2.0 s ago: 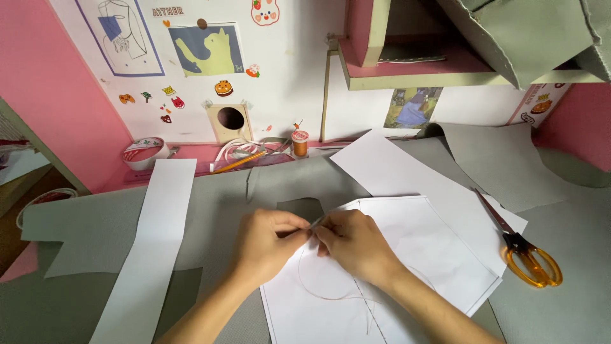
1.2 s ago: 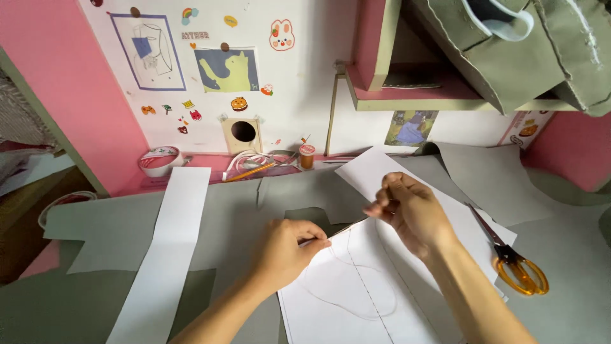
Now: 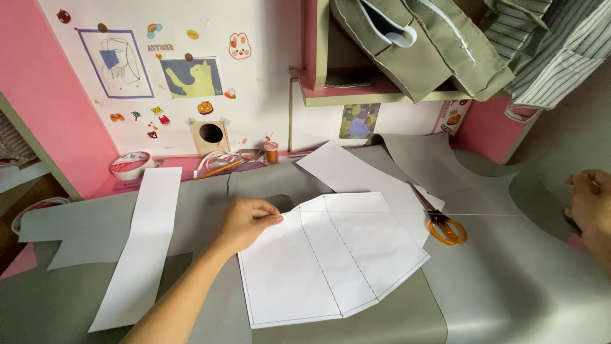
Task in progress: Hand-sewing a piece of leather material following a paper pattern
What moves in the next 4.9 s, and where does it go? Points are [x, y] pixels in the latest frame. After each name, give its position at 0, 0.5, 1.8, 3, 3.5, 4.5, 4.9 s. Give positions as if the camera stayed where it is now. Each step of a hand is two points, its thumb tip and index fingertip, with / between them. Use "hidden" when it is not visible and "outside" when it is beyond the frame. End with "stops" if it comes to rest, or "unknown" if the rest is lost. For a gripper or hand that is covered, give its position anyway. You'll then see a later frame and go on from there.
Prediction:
white paper pattern attached to leather piece: [329, 256] [335, 254] [341, 238] [339, 240] [337, 238] [327, 230] [326, 231]
sewing needle with thread: [571, 180] [418, 179] [288, 210] [290, 213] [295, 212] [300, 204] [299, 205]
left hand: [282, 219]/[278, 220] [285, 211]/[283, 223] [283, 212]/[285, 212] [283, 214]/[286, 218] [283, 215]/[286, 214] [294, 213]/[293, 213] [291, 211]/[291, 212]
right hand: [581, 175]/[569, 182] [427, 185]/[418, 169] [294, 210]/[294, 223] [296, 213]/[296, 228] [299, 211]/[310, 218] [306, 196]/[311, 200] [305, 196]/[311, 199]

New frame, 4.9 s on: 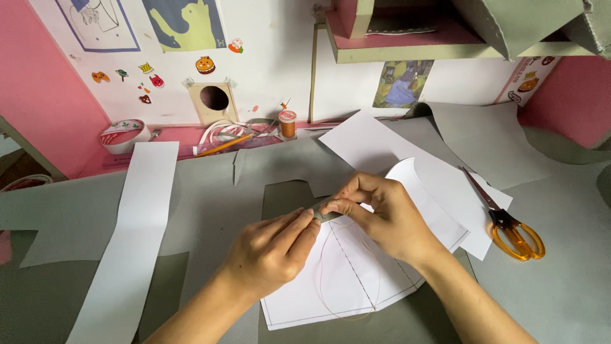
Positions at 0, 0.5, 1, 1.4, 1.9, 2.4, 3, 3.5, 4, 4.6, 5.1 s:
sewing needle with thread: [323, 210] [322, 210] [316, 214] [292, 209] [292, 209] [292, 209] [294, 207] [318, 182] [297, 203] outside outside
left hand: [312, 224]/[312, 225] [309, 222]/[312, 223] [303, 219]/[312, 220] [282, 201]/[281, 220] [284, 216]/[279, 205] [278, 229]/[261, 202] [285, 226]/[298, 223] [294, 215]/[293, 224] [295, 217]/[292, 216] [290, 222]/[291, 225] [295, 223]/[294, 231]
right hand: [332, 203]/[340, 208] [331, 203]/[341, 209] [323, 214]/[325, 214] [362, 170]/[355, 156] [314, 229]/[304, 198] [293, 237]/[321, 191] [301, 207]/[296, 203] [328, 175]/[323, 184] [304, 194]/[299, 204] outside outside

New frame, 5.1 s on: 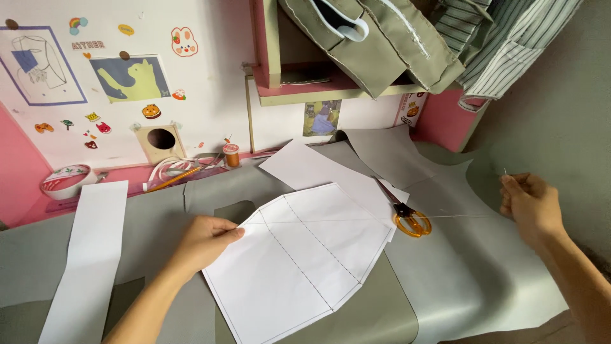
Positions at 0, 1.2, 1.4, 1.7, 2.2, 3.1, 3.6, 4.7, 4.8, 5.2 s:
sewing needle with thread: [505, 174] [250, 225] [249, 225] [250, 225] [250, 226] [247, 226] [247, 223] [321, 131] [362, 121] [479, 148]
left hand: [242, 232]/[242, 239] [247, 229]/[242, 221] [245, 229]/[242, 220] [245, 230]/[242, 221] [245, 230]/[243, 223] [244, 232]/[244, 223] [245, 230]/[251, 227] [241, 225]/[243, 224] stops
right hand: [506, 177]/[508, 185] [255, 230]/[251, 233] [258, 228]/[251, 231] [259, 229]/[252, 233] [261, 228]/[253, 227] [257, 231]/[250, 230] [255, 225]/[252, 240] [327, 126]/[323, 137] [369, 116]/[365, 130] [484, 144]/[478, 158]

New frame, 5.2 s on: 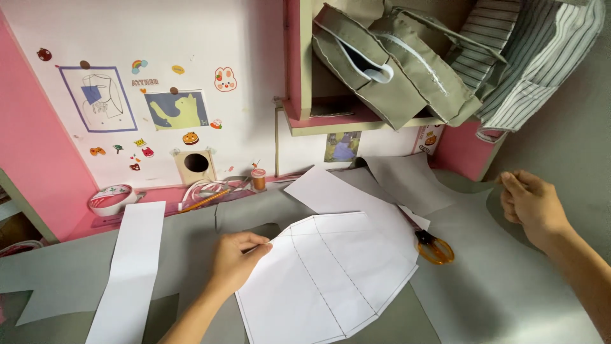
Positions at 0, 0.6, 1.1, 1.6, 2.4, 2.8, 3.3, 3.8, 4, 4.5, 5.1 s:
white paper pattern attached to leather piece: [327, 278] [328, 280] [322, 271] [324, 271] [325, 273] [325, 272] [326, 273] [325, 268] [325, 261] [325, 265] [326, 269]
sewing needle with thread: [500, 177] [465, 193] [298, 219] [275, 238] [271, 240] [271, 240] [271, 243] [276, 237] [280, 232] [283, 235] [285, 237]
left hand: [270, 246]/[269, 246] [275, 243]/[274, 232] [270, 241]/[271, 240] [265, 238]/[268, 241] [265, 243]/[267, 241] [265, 243]/[266, 242] [266, 246]/[269, 242] [268, 245]/[270, 240] [268, 242]/[269, 239] [276, 248]/[279, 249] [278, 251]/[281, 250]
right hand: [505, 174]/[499, 187] [476, 201]/[463, 189] [299, 220]/[301, 226] [279, 238]/[281, 254] [278, 241]/[289, 259] [279, 241]/[286, 258] [281, 245]/[290, 257] [279, 235]/[279, 243] [286, 231]/[289, 239] [291, 226]/[295, 229] [290, 227]/[293, 233]

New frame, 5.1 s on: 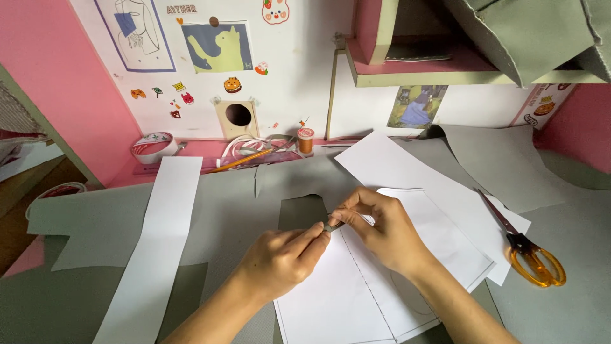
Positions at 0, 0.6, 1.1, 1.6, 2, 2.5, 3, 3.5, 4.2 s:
white paper pattern attached to leather piece: [378, 273] [378, 277] [368, 275] [366, 279] [357, 280] [367, 283] [344, 247] [345, 244] [365, 260]
sewing needle with thread: [328, 221] [326, 217] [315, 209] [330, 253] [374, 186] [307, 213] [418, 165] [604, 226] [527, 185]
left hand: [318, 237]/[322, 236] [316, 234]/[322, 236] [306, 217]/[307, 209] [303, 218]/[307, 208] [301, 219]/[306, 208] [300, 220]/[303, 210] [283, 209]/[278, 205] [278, 206]/[275, 195] [306, 217]/[280, 233]
right hand: [336, 210]/[340, 219] [327, 212]/[326, 223] [334, 207]/[321, 199] [334, 263]/[323, 263] [377, 197]/[368, 182] [310, 218]/[305, 218] [422, 171]/[415, 169] [610, 236]/[598, 237] [532, 194]/[531, 194]

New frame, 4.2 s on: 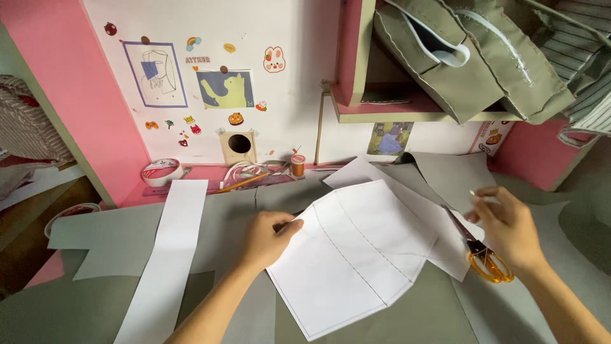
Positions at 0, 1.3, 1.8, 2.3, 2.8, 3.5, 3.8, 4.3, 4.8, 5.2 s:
white paper pattern attached to leather piece: [348, 256] [371, 259] [370, 260] [371, 261] [375, 261] [374, 263] [379, 270] [374, 277] [373, 285] [378, 301]
sewing needle with thread: [473, 194] [316, 232] [315, 232] [314, 231] [313, 228] [318, 228] [338, 194] [487, 149] outside [589, 217]
left hand: [299, 222]/[278, 235] [313, 237]/[315, 232] [313, 235]/[308, 231] [311, 235]/[309, 233] [311, 236]/[314, 234] [316, 232]/[314, 232] [319, 241]/[316, 245] [316, 242]/[307, 240] [316, 241]/[307, 240] [321, 246]/[311, 247]
right hand: [475, 200]/[474, 200] [321, 230]/[317, 240] [321, 229]/[316, 240] [321, 229]/[316, 241] [321, 229]/[320, 240] [317, 220]/[318, 221] [331, 191]/[328, 203] [486, 148]/[485, 158] outside [589, 223]/[595, 227]

